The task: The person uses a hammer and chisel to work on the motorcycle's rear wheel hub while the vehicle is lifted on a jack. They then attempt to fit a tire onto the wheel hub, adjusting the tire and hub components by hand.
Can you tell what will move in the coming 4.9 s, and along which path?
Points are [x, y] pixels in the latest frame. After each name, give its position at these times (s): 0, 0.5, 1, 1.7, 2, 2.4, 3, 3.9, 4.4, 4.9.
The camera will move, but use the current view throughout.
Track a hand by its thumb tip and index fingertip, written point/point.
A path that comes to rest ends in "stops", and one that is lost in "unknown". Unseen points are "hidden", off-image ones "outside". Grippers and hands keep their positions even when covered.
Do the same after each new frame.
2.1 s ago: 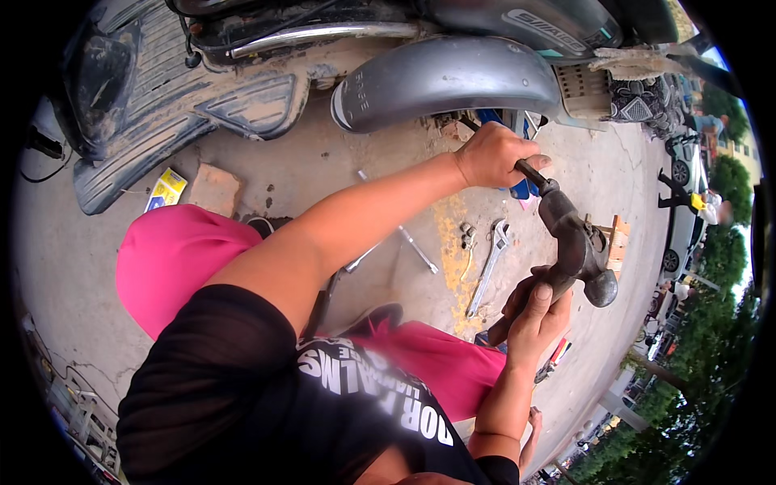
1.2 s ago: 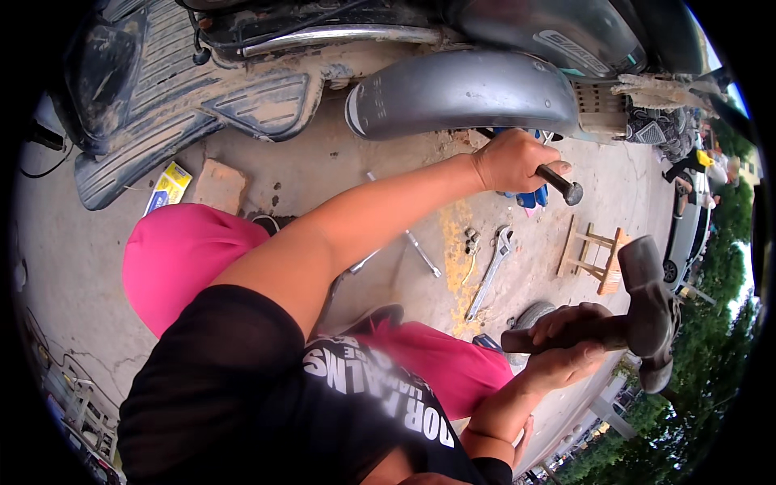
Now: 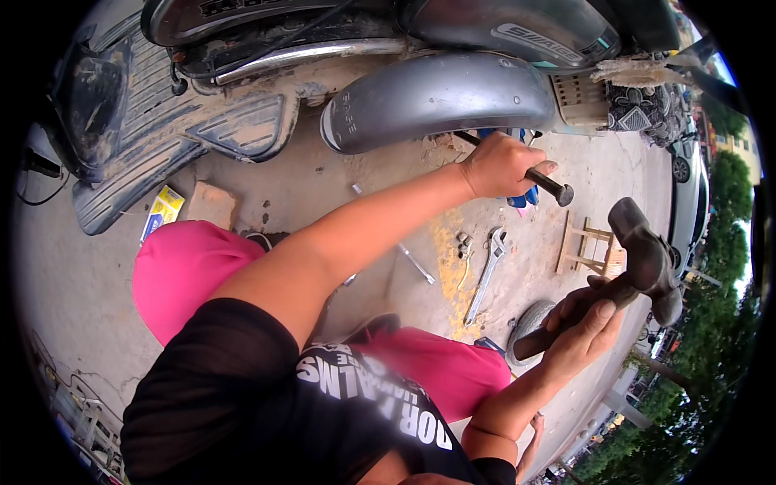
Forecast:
ball-peen hammer with wooden handle: [623, 289] [592, 263] [641, 319] [638, 279] [641, 278] [618, 245] [619, 240] [648, 259] [646, 234] [659, 253]
steel chisel: [533, 177] [538, 163] [542, 166] [546, 172] [550, 171] [550, 169] [553, 173] [556, 160] stops
left hand: [551, 169]/[531, 170] [556, 168]/[538, 166] [553, 166]/[542, 164] [552, 170]/[551, 165] [559, 169]/[552, 162] [556, 172]/[551, 165] [553, 175]/[556, 169] [554, 161]/[558, 154] stops
right hand: [614, 303]/[592, 282] [588, 274]/[559, 266] [641, 335]/[614, 296] [639, 290]/[608, 271] [638, 289]/[609, 273] [633, 264]/[603, 261] [621, 248]/[589, 252] [649, 259]/[618, 259] [654, 241]/[623, 248] [667, 258]/[634, 255]

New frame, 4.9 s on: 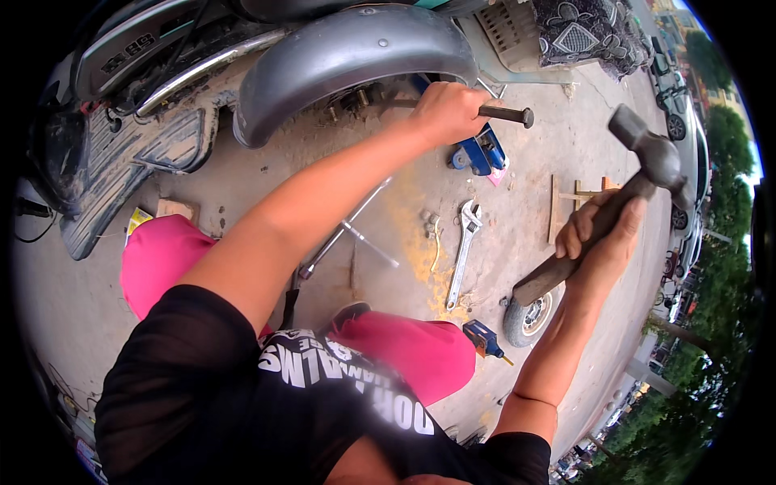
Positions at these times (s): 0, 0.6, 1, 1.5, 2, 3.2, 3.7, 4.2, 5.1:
ball-peen hammer with wooden handle: [633, 194] [641, 205] [612, 195] [559, 255] [526, 239] [512, 262] [518, 255] [507, 251] [561, 330]
steel chisel: [486, 110] [490, 114] [486, 112] [512, 191] [448, 207] [442, 129] [436, 142] [437, 135] [445, 124]
left hand: [489, 116]/[492, 106] [488, 120]/[494, 108] [486, 117]/[494, 108] [516, 191]/[509, 182] [468, 202]/[443, 190] [456, 124]/[452, 118] [462, 129]/[438, 133] [460, 126]/[437, 128] [466, 114]/[440, 118]
right hand: [645, 198]/[598, 202] [656, 211]/[611, 213] [612, 196]/[571, 210] [570, 267]/[530, 267] [535, 245]/[497, 252] [497, 272]/[481, 264] [510, 268]/[480, 264] [499, 263]/[473, 263] [532, 356]/[517, 281]

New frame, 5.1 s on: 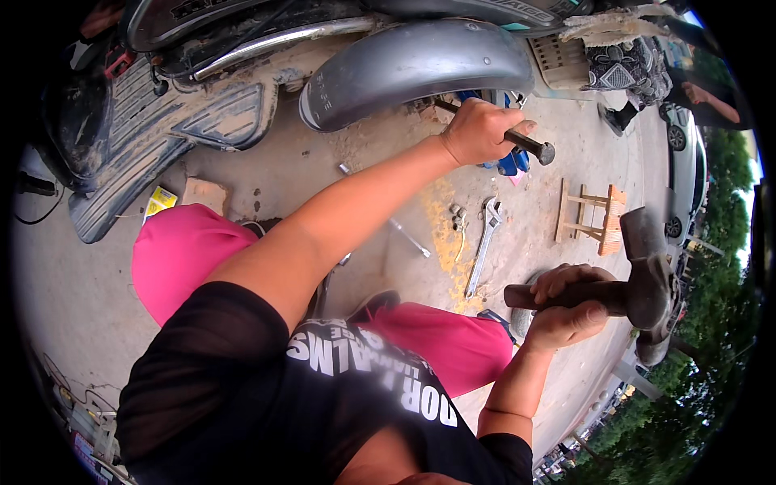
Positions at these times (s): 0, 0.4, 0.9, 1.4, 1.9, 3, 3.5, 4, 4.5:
ball-peen hammer with wooden handle: [616, 298] [617, 264] [596, 252] [585, 243] [580, 238] [593, 217] [592, 207] [621, 218] [595, 207]
steel chisel: [512, 136] [527, 157] [516, 171] [505, 161] [515, 157] [517, 135] stops
left hand: [531, 130]/[508, 130] [544, 154]/[526, 151] [519, 168]/[537, 165] [507, 159]/[520, 154] [522, 151]/[528, 149] [518, 138]/[520, 131] stops
right hand: [604, 314]/[581, 266] [624, 277]/[587, 254] [603, 260]/[571, 249] [594, 251]/[562, 241] [587, 244]/[557, 236] [598, 224]/[569, 218] [609, 222]/[582, 217] [632, 227]/[605, 223] [613, 220]/[585, 220]

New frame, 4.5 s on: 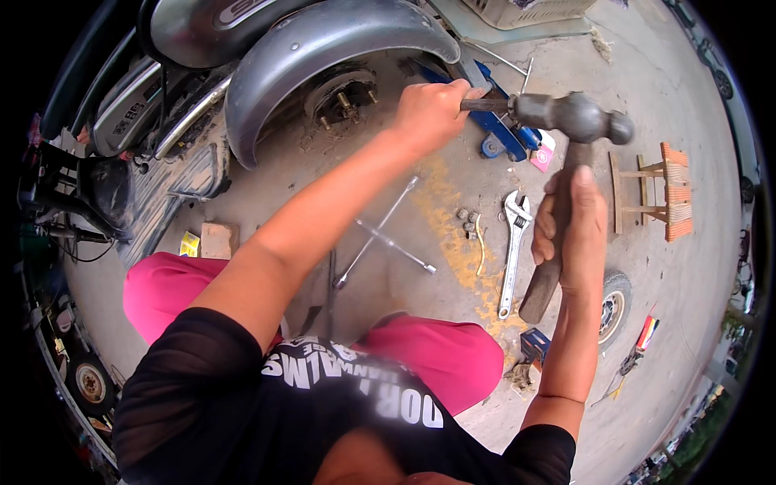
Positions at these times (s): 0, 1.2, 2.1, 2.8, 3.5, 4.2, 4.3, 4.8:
ball-peen hammer with wooden handle: [577, 160] [561, 180] [634, 201] [610, 197] [568, 193] [471, 290] stops
steel chisel: [468, 104] [435, 130] [464, 124] [459, 114] [426, 109] [384, 219] [371, 222] [390, 213]
left hand: [460, 107]/[469, 96] [437, 132]/[444, 120] [455, 121]/[469, 113] [459, 113]/[469, 106] [423, 114]/[429, 104] [386, 227]/[377, 227] [379, 228]/[370, 228] [401, 216]/[394, 211]
right hand: [614, 173]/[569, 189] [570, 184]/[532, 204] [654, 224]/[602, 214] [624, 212]/[578, 218] [590, 200]/[545, 213] [463, 293]/[472, 299] [459, 301]/[470, 307] [458, 305]/[470, 306]

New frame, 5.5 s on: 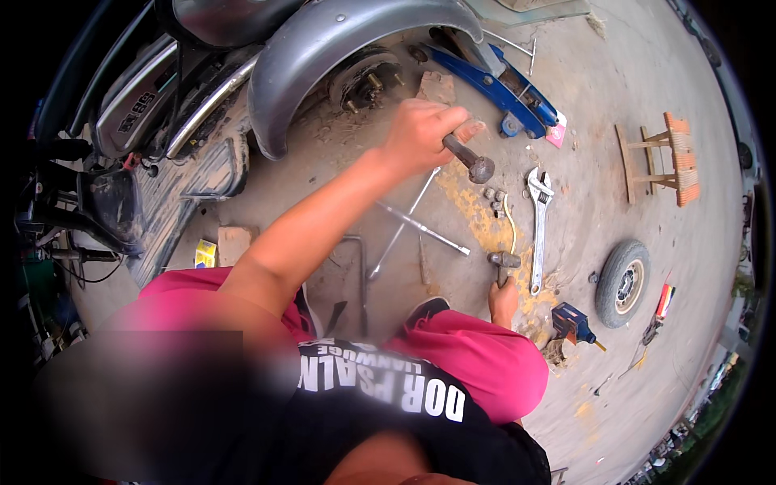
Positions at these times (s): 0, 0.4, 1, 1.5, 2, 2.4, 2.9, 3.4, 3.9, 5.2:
ball-peen hammer with wooden handle: [502, 274] [552, 257] [580, 234] [500, 182] [489, 163] [485, 170] [491, 263] [462, 204] [559, 309] [525, 235]
steel chisel: [453, 144] [445, 152] [436, 128] [438, 92] [432, 90] [436, 88] [441, 88] [435, 78] [451, 90] [438, 94]
left hand: [472, 131]/[456, 127] [468, 138]/[448, 134] [453, 113]/[436, 113] [451, 76]/[445, 79] [448, 74]/[435, 82] [449, 72]/[437, 78] [454, 75]/[438, 83] [450, 66]/[438, 69] [462, 83]/[454, 81] [452, 81]/[437, 87]
right hand: [496, 284]/[505, 284] [541, 264]/[545, 270] [561, 230]/[567, 236] [469, 191]/[473, 193] [465, 184]/[473, 183] [479, 210]/[482, 194] [416, 244]/[454, 217] [417, 286]/[448, 209] [539, 386]/[522, 237] [508, 253]/[494, 229]

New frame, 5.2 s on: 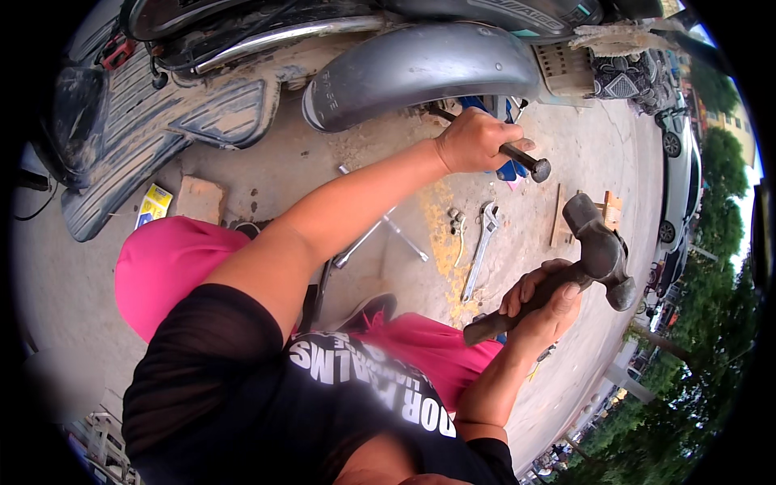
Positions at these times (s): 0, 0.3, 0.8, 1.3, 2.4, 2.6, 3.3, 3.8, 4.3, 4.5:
ball-peen hammer with wooden handle: [576, 275] [570, 257] [610, 338] [580, 247] [430, 299] [430, 298] [420, 298] [416, 301] [411, 302] hidden
steel chisel: [508, 150] [504, 149] [509, 150] [508, 140] [385, 268] [384, 264] [400, 213] [498, 129] [535, 113] [534, 115]
left hand: [524, 148]/[510, 145] [524, 152]/[505, 146] [524, 152]/[506, 148] [519, 140]/[518, 134] [383, 279]/[374, 273] [379, 277]/[373, 271] [416, 223]/[406, 228] [549, 95]/[534, 110] [549, 124]/[528, 122] [545, 129]/[522, 121]
right hand: [578, 284]/[546, 265] [571, 273]/[544, 251] [587, 321]/[564, 282] [583, 252]/[554, 249] [421, 307]/[430, 311] [420, 308]/[429, 311] [411, 304]/[420, 308] [407, 305]/[416, 310] stops

